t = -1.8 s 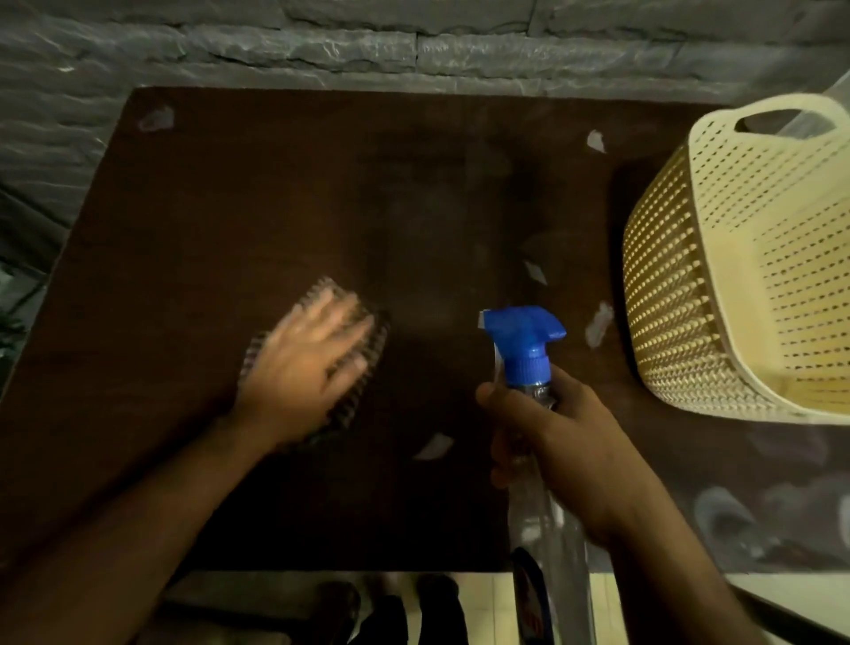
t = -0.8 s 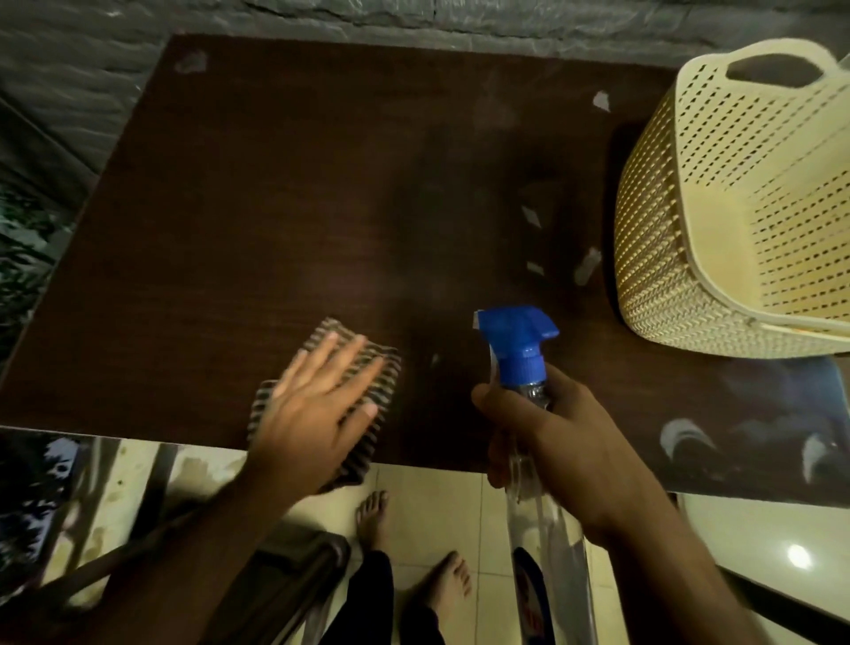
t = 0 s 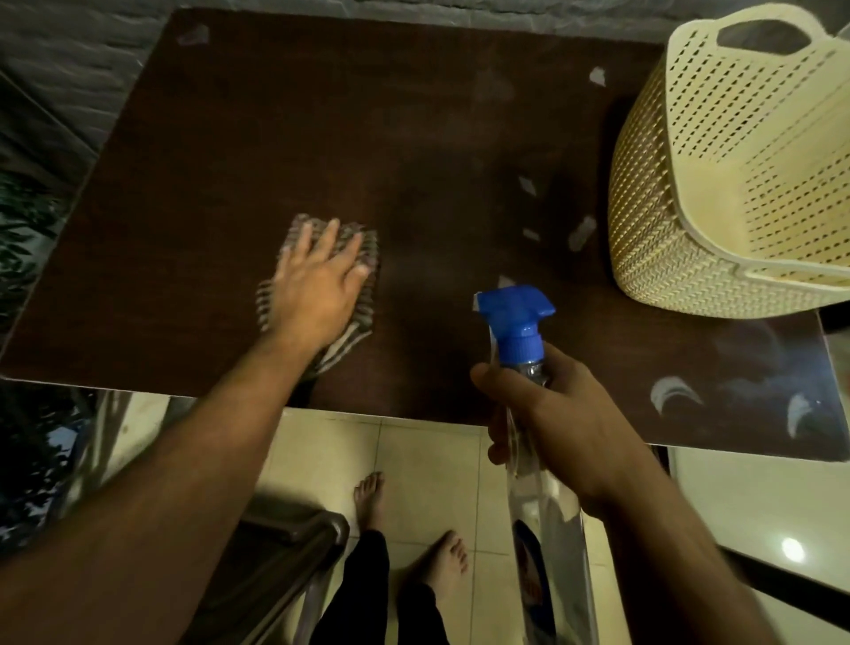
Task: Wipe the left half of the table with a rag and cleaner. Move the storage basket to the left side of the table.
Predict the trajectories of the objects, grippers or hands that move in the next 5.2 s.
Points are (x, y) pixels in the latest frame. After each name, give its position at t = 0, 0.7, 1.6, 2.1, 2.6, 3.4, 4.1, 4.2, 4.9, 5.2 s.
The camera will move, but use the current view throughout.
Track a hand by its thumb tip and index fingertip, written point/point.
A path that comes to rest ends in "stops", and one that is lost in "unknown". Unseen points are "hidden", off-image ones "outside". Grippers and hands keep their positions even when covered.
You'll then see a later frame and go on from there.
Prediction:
checkered rag: (325, 290) (391, 411) (383, 503) (612, 397) (622, 365) (685, 347) (823, 341) stops
clear spray bottle with blue nozzle: (538, 479) (543, 605) hidden hidden hidden outside outside stops
cream plastic storage basket: (734, 173) (734, 173) (734, 173) (734, 173) (734, 173) (734, 173) (734, 173) (730, 178) (676, 196) outside
left hand: (362, 267)/(352, 234) (439, 415)/(436, 382) (384, 380)/(392, 343) (527, 236)/(526, 208) (603, 297)/(575, 278) (647, 295)/(618, 275) (699, 174)/(675, 162) (751, 118)/(727, 103) (670, 159)/(645, 155) outside
right hand: (474, 372)/(482, 360) (454, 398)/(470, 380) (534, 536)/(556, 466) outside outside outside outside outside outside outside

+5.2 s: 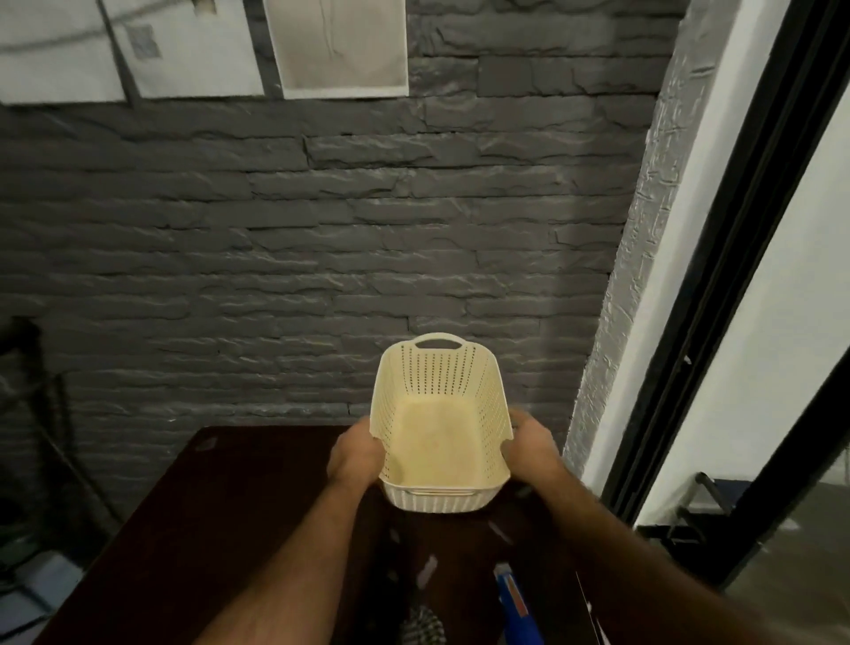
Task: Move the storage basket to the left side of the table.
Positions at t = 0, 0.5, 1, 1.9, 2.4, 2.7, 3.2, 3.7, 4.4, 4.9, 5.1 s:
cream plastic storage basket: (440, 423) (310, 333) (191, 352) (196, 400) (193, 423) (195, 443) (204, 446) stops
left hand: (375, 430)/(379, 431) (205, 339)/(220, 336) (62, 366)/(89, 362) (89, 411)/(108, 405) (109, 426)/(125, 422) (121, 445)/(138, 441) (137, 457)/(153, 445) (143, 455)/(155, 445) (162, 425)/(165, 403) (282, 448)/(289, 420) (367, 501)/(376, 469)
right hand: (502, 440)/(500, 414) (357, 342)/(365, 315) (231, 363)/(243, 334) (234, 406)/(249, 377) (213, 434)/(230, 409) (203, 449)/(228, 428) (207, 458)/(230, 436) (217, 457)/(237, 436) (195, 437)/(224, 411) (327, 441)/(355, 418) (424, 459)/(453, 441)

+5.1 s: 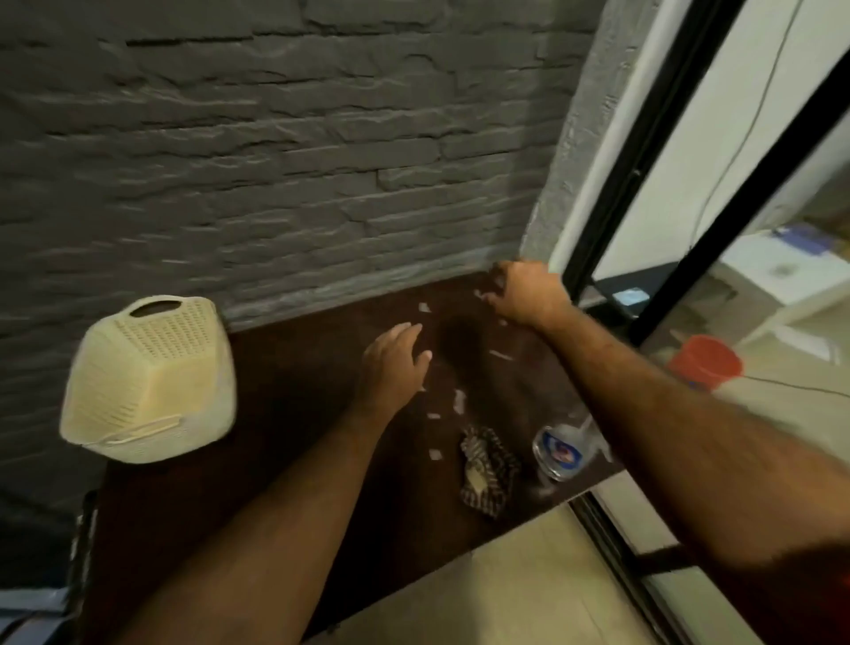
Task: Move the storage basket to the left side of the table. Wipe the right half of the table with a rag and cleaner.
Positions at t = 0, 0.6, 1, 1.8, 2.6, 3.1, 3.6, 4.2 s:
checkered rag: (487, 471) (493, 477) (495, 463) (456, 425) (354, 355) (355, 363) (370, 391) (383, 392)
clear spray bottle with blue nozzle: (571, 446) (571, 446) (603, 412) (595, 409) (488, 346) (514, 330) (536, 350) (567, 371)
left hand: (433, 353)/(423, 324) (506, 438)/(489, 412) (504, 500)/(499, 438) (474, 414)/(452, 414) (363, 341)/(343, 346) (367, 348)/(348, 356) (389, 374)/(367, 380) (401, 381)/(378, 383)
right hand: (490, 295)/(505, 273) (619, 366)/(595, 351) (621, 435)/(581, 380) (561, 413)/(550, 377) (434, 318)/(435, 306) (466, 294)/(466, 288) (477, 325)/(477, 322) (498, 346)/(491, 343)

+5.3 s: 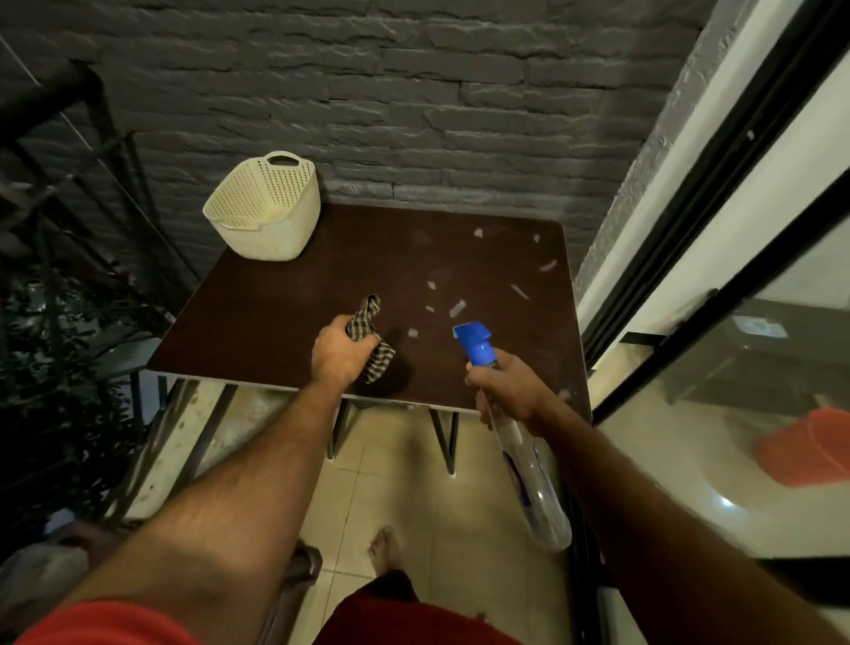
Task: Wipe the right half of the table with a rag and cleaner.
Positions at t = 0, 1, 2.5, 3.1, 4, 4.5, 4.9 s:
checkered rag: (371, 339) (389, 328) (394, 228) (413, 218) (439, 225) (451, 240) (455, 237)
clear spray bottle with blue nozzle: (515, 442) (556, 427) (466, 233) (459, 224) (471, 239) stops
left hand: (376, 335)/(358, 322) (394, 322)/(377, 307) (399, 223)/(389, 214) (415, 212)/(399, 206) (440, 227)/(429, 216) (441, 238)/(434, 226) (444, 235)/(439, 221)
right hand: (464, 381)/(468, 374) (521, 347)/(529, 344) (445, 193)/(450, 192) (445, 202)/(446, 203) (455, 209)/(456, 210) stops

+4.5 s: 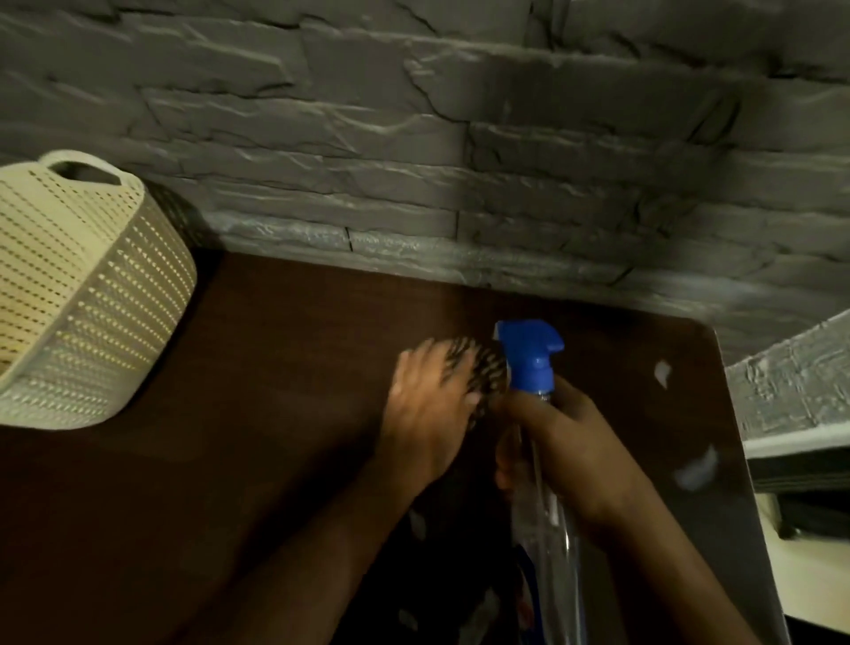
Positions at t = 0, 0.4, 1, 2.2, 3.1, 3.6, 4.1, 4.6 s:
checkered rag: (469, 372) (478, 371) (381, 307) (388, 356) (366, 378) (362, 406) (386, 430) (411, 500)
clear spray bottle with blue nozzle: (541, 505) (548, 515) (527, 572) outside outside outside outside outside
left hand: (446, 372)/(435, 332) (453, 368)/(445, 325) (391, 323)/(384, 289) (381, 352)/(383, 316) (355, 380)/(351, 343) (374, 427)/(370, 384) (387, 443)/(387, 397) (402, 541)/(416, 484)
right hand: (495, 399)/(494, 379) (500, 418)/(499, 394) (477, 461)/(483, 428) (482, 557)/(486, 523) (486, 644)/(489, 602) outside outside outside

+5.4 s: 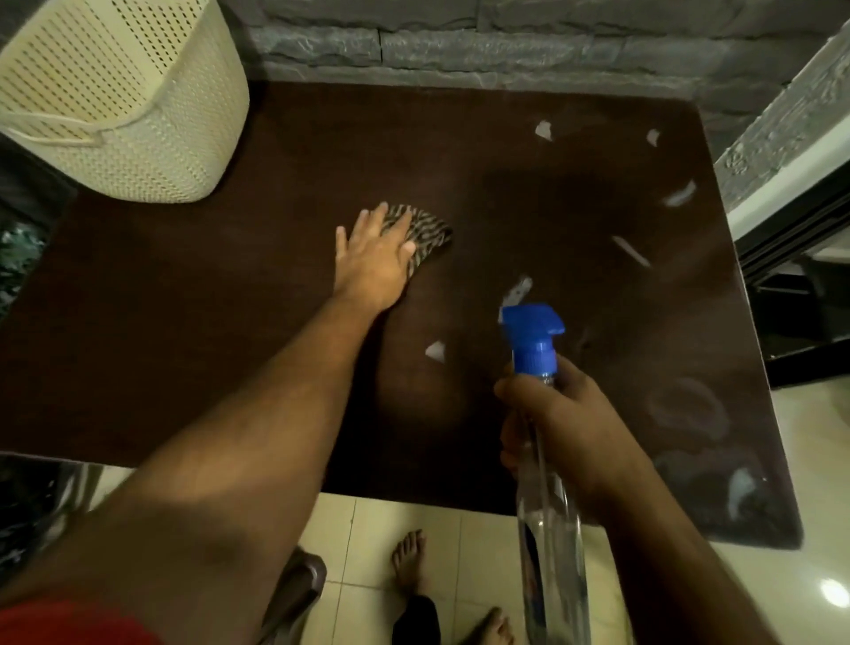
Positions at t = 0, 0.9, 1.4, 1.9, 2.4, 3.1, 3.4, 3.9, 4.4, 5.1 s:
checkered rag: (414, 235) (401, 300) (399, 337) (447, 351) (452, 337) (478, 394) (472, 267) (541, 305) (549, 309) (468, 159)
clear spray bottle with blue nozzle: (546, 485) (586, 634) outside outside outside (608, 498) (589, 446) (625, 396) (684, 358) (649, 267)
left hand: (414, 247)/(413, 214) (402, 312)/(395, 273) (408, 363)/(404, 318) (449, 367)/(447, 321) (464, 370)/(467, 324) (455, 402)/(478, 365) (458, 284)/(467, 250) (517, 314)/(533, 274) (527, 321)/(536, 286) (462, 154)/(459, 130)
right hand: (496, 388)/(500, 362) (510, 514)/(514, 485) (531, 542)/(530, 512) (554, 541)/(550, 505) (579, 521)/(576, 494) (552, 395)/(552, 371) (543, 351)/(546, 338) (577, 317)/(572, 309) (628, 283)/(619, 274) (596, 198)/(593, 193)

